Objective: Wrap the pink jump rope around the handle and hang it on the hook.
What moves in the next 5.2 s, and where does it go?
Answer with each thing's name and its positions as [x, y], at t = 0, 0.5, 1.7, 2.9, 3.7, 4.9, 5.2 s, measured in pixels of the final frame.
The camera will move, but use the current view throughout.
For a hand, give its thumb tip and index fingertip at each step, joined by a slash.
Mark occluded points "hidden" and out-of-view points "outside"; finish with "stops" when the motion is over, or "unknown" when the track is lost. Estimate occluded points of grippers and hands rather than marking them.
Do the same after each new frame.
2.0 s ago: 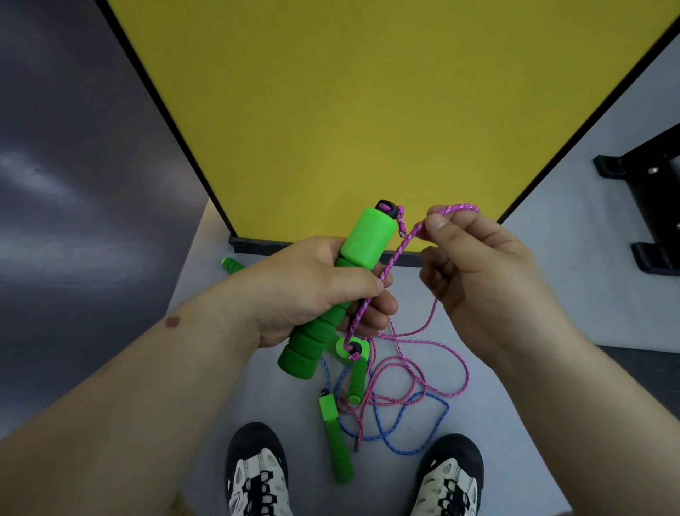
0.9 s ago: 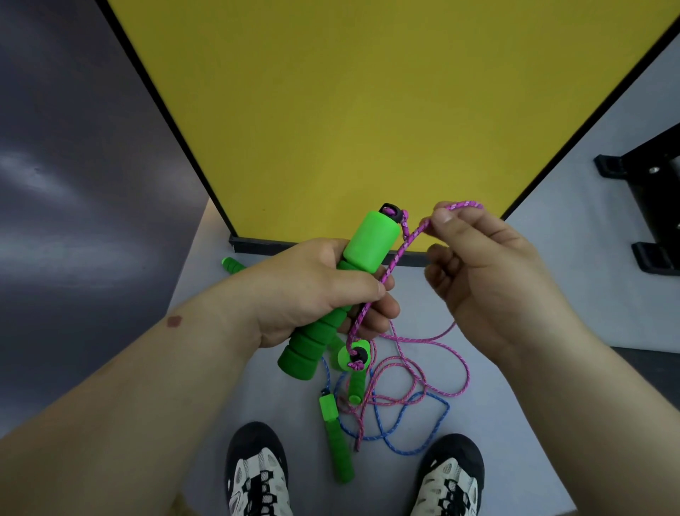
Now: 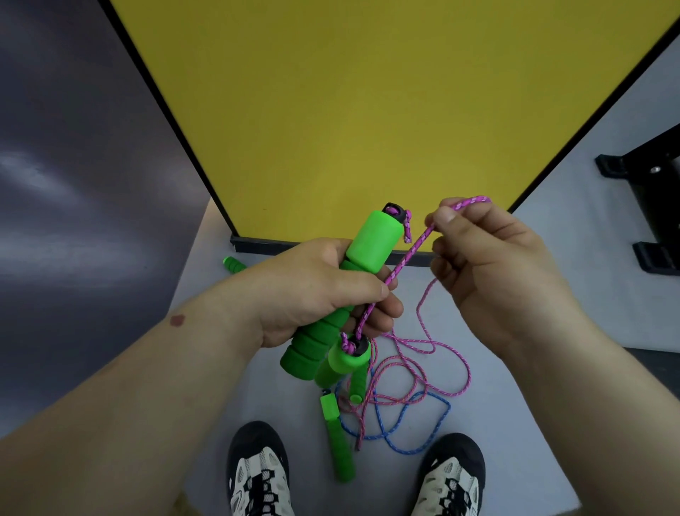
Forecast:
pink jump rope with green handles: [363, 262] [358, 258] [362, 286] [374, 273] [358, 260] [362, 259] [346, 254]
left hand: [386, 292]/[388, 287] [381, 288]/[387, 280] [336, 307]/[356, 250] [338, 282]/[354, 250] [320, 268]/[322, 247] [328, 279]/[325, 253] [310, 266]/[311, 241]
right hand: [435, 216]/[438, 214] [400, 249]/[400, 252] [424, 232]/[439, 225] [387, 244]/[384, 241] [354, 311]/[378, 326] [376, 265]/[382, 295] [368, 287]/[364, 321]

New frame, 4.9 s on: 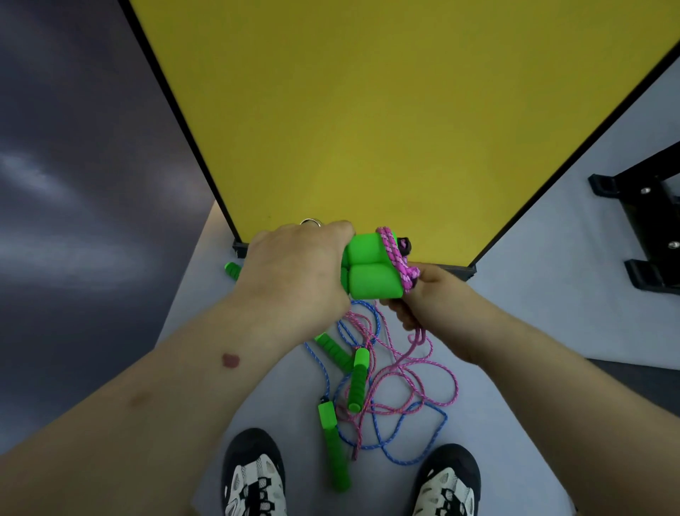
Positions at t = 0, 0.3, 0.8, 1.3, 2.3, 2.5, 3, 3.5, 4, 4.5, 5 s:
pink jump rope with green handles: [370, 268] [355, 263] [369, 275] [380, 271] [360, 261] [366, 270] [387, 277] [380, 263] [360, 254] [365, 275] [385, 274]
left hand: [337, 287]/[335, 261] [319, 274]/[322, 250] [323, 277]/[336, 255] [340, 275]/[346, 253] [323, 271]/[331, 248] [325, 269]/[338, 251] [354, 278]/[357, 252] [344, 268]/[345, 248] [321, 263]/[329, 242] [329, 266]/[345, 244] [348, 274]/[355, 251]
right hand: [382, 274]/[388, 303] [375, 295]/[371, 328] [393, 226]/[376, 227] [380, 247]/[385, 257] [366, 255]/[377, 292] [372, 234]/[392, 270] [364, 213]/[390, 229] [391, 277]/[395, 278] [355, 305]/[357, 337] [365, 236]/[362, 266] [361, 212]/[387, 226]

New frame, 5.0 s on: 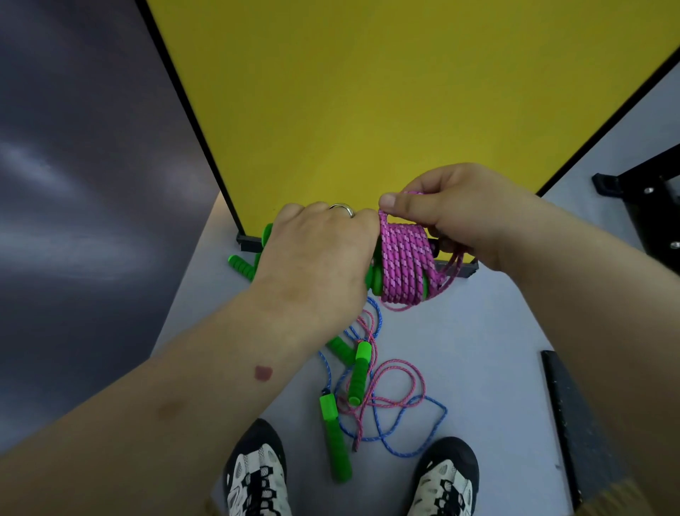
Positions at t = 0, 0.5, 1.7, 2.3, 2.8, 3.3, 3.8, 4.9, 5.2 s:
pink jump rope with green handles: [392, 264] [367, 235] [358, 245] [392, 256] [380, 223] [356, 225] [388, 267] [306, 174] [288, 163]
left hand: [355, 263]/[363, 240] [335, 248]/[334, 222] [314, 249]/[326, 230] [329, 255]/[347, 234] [324, 249]/[328, 225] [329, 253]/[327, 233] [333, 267]/[356, 228] [329, 186]/[329, 188] [319, 173]/[316, 180]
right hand: [370, 201]/[395, 216] [378, 267]/[369, 289] [364, 217]/[362, 238] [375, 202]/[403, 214] [386, 267]/[385, 279] [346, 246]/[369, 270] [360, 222]/[384, 220] [387, 261]/[356, 240] [340, 274]/[333, 263]

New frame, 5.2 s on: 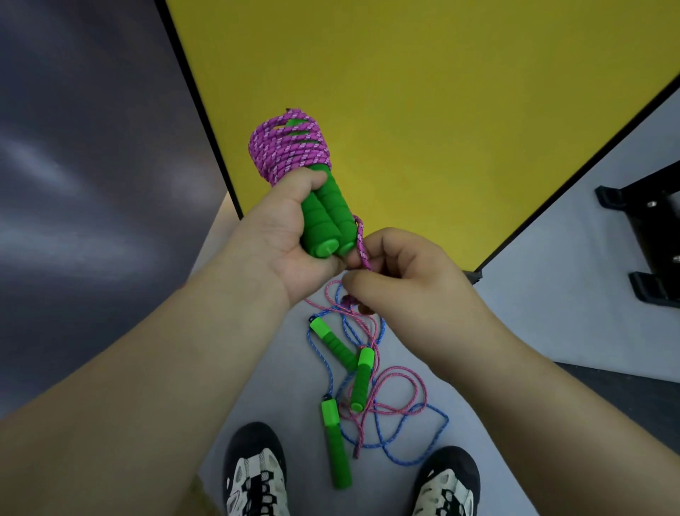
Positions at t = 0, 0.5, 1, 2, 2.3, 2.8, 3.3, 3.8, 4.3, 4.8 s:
pink jump rope with green handles: [305, 170] [319, 161] [335, 166] [309, 176] [313, 165] [324, 162] [321, 166] [321, 149] [331, 165] [352, 186]
left hand: [335, 180]/[331, 187] [357, 183]/[350, 184] [360, 189]/[340, 180] [346, 166]/[340, 197] [359, 178]/[308, 175] [370, 189]/[313, 161] [364, 184]/[341, 174] [369, 182]/[327, 150] [365, 185]/[352, 174] [357, 154]/[367, 163]
right hand: [354, 280]/[347, 269] [378, 235]/[357, 201] [416, 229]/[378, 214] [364, 251]/[366, 228] [350, 246]/[361, 228] [351, 258]/[363, 242] [354, 261]/[365, 231] [348, 249]/[364, 226] [369, 204]/[358, 210] [378, 254]/[372, 244]

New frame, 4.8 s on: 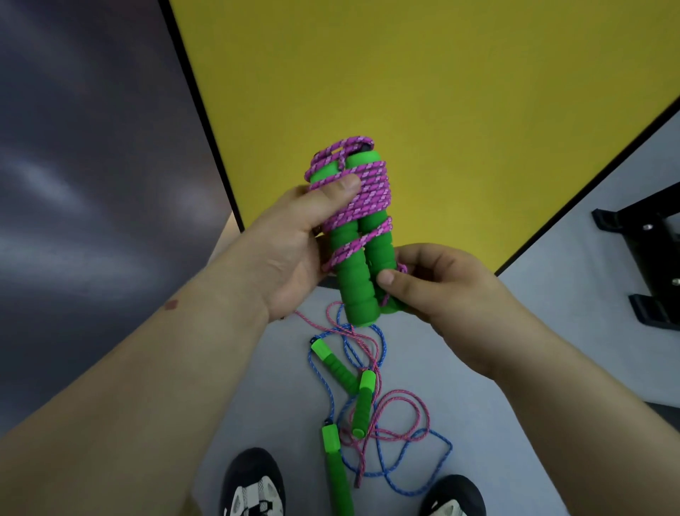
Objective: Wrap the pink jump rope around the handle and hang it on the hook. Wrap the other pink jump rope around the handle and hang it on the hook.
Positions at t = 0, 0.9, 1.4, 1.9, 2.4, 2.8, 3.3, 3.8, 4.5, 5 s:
pink jump rope with green handles: [356, 216] [382, 235] [408, 293] [412, 184] hidden hidden hidden hidden hidden hidden
left hand: [361, 188]/[370, 194] [400, 271]/[378, 228] [383, 191]/[397, 179] [415, 40]/[429, 15] unknown
right hand: [381, 281]/[375, 271] [412, 168]/[400, 185] [425, 183]/[412, 197] [460, 62]/[449, 49] unknown

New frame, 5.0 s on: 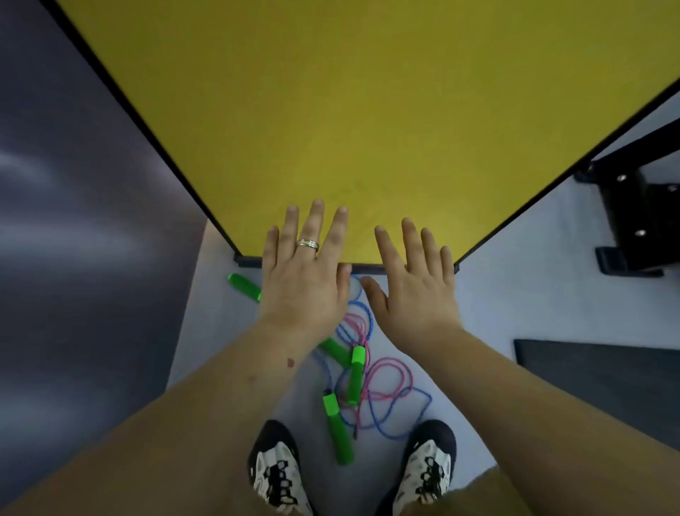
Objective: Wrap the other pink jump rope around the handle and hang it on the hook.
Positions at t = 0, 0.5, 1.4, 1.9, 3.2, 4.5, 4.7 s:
pink jump rope with green handles: [357, 373] [357, 373] [355, 352] [347, 301] [350, 332] stops
left hand: [347, 265]/[337, 208] [314, 371]/[313, 335] [336, 378]/[348, 324] [328, 313]/[311, 286] [373, 354]/[372, 356] stops
right hand: [368, 274]/[385, 227] [358, 380]/[364, 351] [354, 362]/[354, 348] [375, 325]/[381, 318] [399, 318]/[390, 325] [401, 319]/[395, 315] [377, 337]/[373, 334]

